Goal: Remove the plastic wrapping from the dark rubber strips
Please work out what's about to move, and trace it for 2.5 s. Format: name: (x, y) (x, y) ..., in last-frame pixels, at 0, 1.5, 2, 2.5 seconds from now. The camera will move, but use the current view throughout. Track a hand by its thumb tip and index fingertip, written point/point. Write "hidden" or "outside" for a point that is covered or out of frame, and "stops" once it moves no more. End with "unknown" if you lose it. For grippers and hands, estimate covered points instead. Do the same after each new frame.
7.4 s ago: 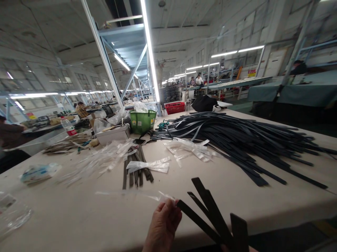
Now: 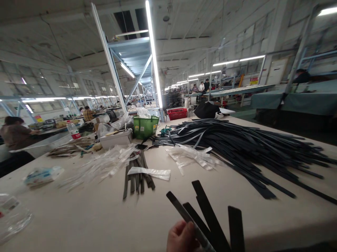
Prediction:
single dark rubber strip: (190, 220) (147, 178) hidden hidden
left hand: (187, 216)/(191, 219) (153, 171)/(152, 170) (165, 177)/(166, 178) (170, 181)/(171, 184)

